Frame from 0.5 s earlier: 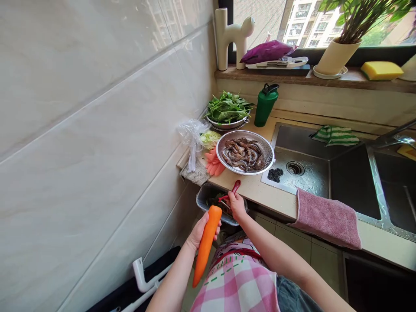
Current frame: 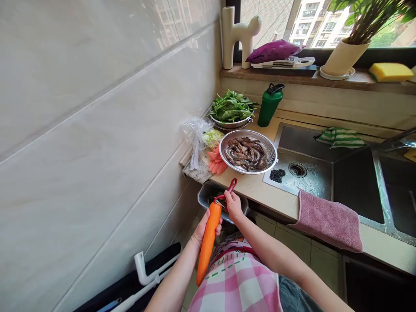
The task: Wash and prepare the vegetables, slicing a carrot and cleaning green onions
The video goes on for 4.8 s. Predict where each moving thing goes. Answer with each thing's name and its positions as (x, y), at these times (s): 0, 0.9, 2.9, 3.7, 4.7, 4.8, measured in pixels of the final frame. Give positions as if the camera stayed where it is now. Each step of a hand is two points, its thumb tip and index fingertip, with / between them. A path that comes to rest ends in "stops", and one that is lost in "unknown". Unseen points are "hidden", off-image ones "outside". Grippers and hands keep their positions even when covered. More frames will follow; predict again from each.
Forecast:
carrot: (209, 241) (203, 215) hidden (189, 213) (206, 220) (205, 221)
red vegetable peeler: (228, 192) (230, 195) (230, 197) (233, 201) (231, 193) (229, 197)
left hand: (209, 208)/(221, 216) (190, 196)/(194, 197) unknown
right hand: (225, 190)/(224, 195) (226, 197)/(226, 200) (226, 202)/(226, 202) (228, 204)/(229, 205) (227, 195)/(228, 197) (224, 199)/(226, 200)

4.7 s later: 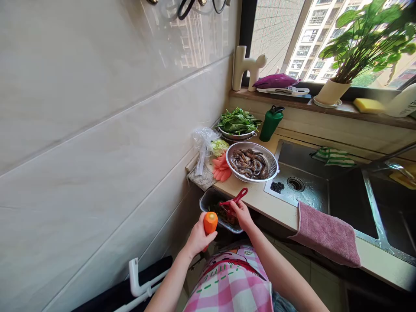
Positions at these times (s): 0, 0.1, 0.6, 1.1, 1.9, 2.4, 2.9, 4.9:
carrot: (210, 224) (209, 225) (201, 235) (290, 214) (414, 213) hidden hidden outside
red vegetable peeler: (235, 200) (232, 204) (245, 210) (354, 228) (382, 165) (413, 171) outside outside
left hand: (215, 233)/(212, 217) (213, 233)/(210, 218) (208, 231)/(200, 218) (289, 204)/(274, 194) outside/(398, 197) unknown
right hand: (231, 202)/(231, 204) (228, 205)/(229, 207) (245, 207)/(244, 210) (353, 227)/(348, 228) (392, 171)/(384, 164) unknown

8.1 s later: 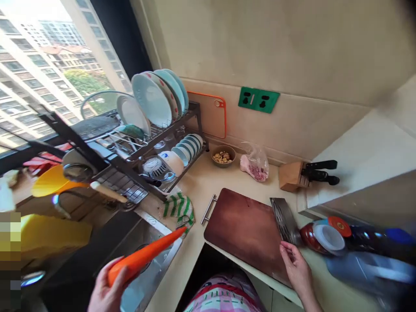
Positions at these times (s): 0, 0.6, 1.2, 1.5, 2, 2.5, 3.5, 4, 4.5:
cleaver with black handle: (285, 225) (285, 225) (285, 223) (289, 222) (253, 220) (247, 220) (245, 220) (249, 222) (247, 218)
right hand: (281, 247)/(281, 244) (289, 255)/(290, 246) (285, 246)/(289, 234) (296, 247)/(298, 234) (272, 237)/(268, 238) (267, 236)/(264, 238) (262, 235)/(262, 239) stops

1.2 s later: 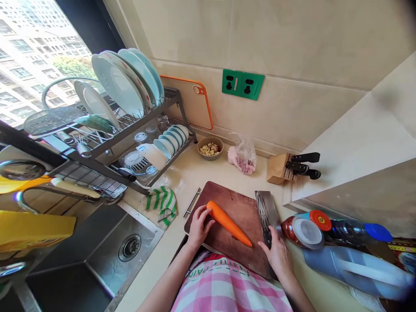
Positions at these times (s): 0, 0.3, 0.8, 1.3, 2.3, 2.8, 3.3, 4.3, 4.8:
cleaver with black handle: (267, 217) (270, 216) (230, 215) (224, 215) stops
left hand: (212, 220)/(211, 210) (210, 214)/(211, 210) (210, 210)/(212, 209) (210, 211)/(212, 208) (203, 203)/(205, 200) (228, 195)/(227, 181) (225, 191)/(225, 180) (227, 192)/(225, 181) (228, 192)/(226, 182)
right hand: (264, 239)/(269, 227) (274, 241)/(278, 227) (245, 232)/(243, 233) (242, 232)/(239, 233) (239, 230)/(239, 234) stops

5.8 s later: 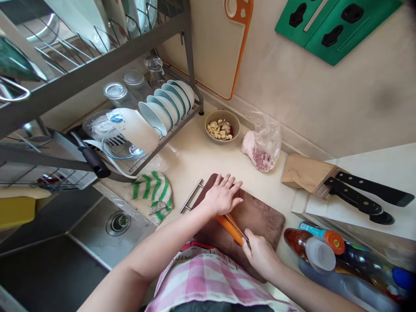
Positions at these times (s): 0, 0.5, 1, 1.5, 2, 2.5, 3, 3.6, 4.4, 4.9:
carrot: (229, 228) (229, 228) (229, 228) (230, 230) (235, 235) (234, 233) (233, 236) (226, 232) (233, 237) (217, 243)
cleaver with black handle: (232, 222) (232, 226) (231, 224) (228, 214) (235, 225) (244, 235) (238, 231) (254, 237) (271, 238) (271, 233)
left hand: (242, 199)/(242, 182) (243, 204)/(243, 186) (238, 211)/(241, 195) (230, 233)/(234, 226) (231, 234)/(234, 228) (231, 233)/(231, 228) (228, 236)/(229, 229) (207, 228)/(202, 215) (228, 222)/(218, 216) (232, 253)/(231, 249)
right hand: (245, 238)/(243, 241) (242, 239)/(240, 239) (242, 237)/(240, 237) (242, 235)/(241, 235) (253, 247)/(251, 250) (264, 260)/(264, 262) (256, 253)/(255, 255) (261, 265)/(256, 261) (276, 267)/(266, 265) (273, 260)/(267, 263)

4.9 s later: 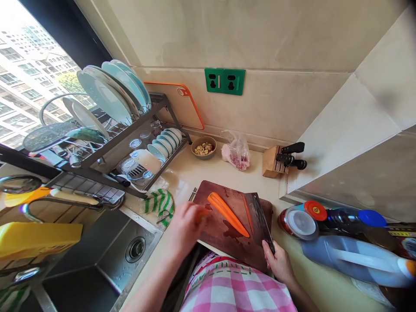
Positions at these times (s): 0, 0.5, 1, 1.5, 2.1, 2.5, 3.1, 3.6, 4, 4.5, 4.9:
carrot: (200, 220) (214, 225) (216, 227) (216, 227) (216, 227) (216, 227) (216, 227) (214, 226) (211, 224) (211, 226) (212, 231)
carrot half: (228, 213) (228, 213) (231, 211) (219, 194) (221, 203) (220, 210) (218, 209) (218, 215) (214, 212) (214, 214) (215, 219)
cleaver with black handle: (259, 218) (260, 220) (261, 221) (264, 215) (259, 218) (257, 218) (247, 217) (254, 218) (261, 214) (259, 215) (257, 215)
left hand: (204, 214)/(203, 213) (232, 230)/(230, 223) (225, 215)/(228, 204) (220, 192)/(222, 195) (227, 212)/(228, 208) (234, 215)/(238, 207) (238, 220)/(242, 208) (220, 243)/(227, 216) (217, 234)/(220, 211) (219, 239)/(222, 215) (226, 248)/(229, 219)
right hand: (263, 241)/(263, 250) (264, 242)/(264, 252) (264, 242)/(266, 252) (270, 241)/(268, 247) (267, 240)/(265, 240) (266, 240)/(264, 232) (259, 243)/(257, 233) (259, 237)/(260, 230) stops

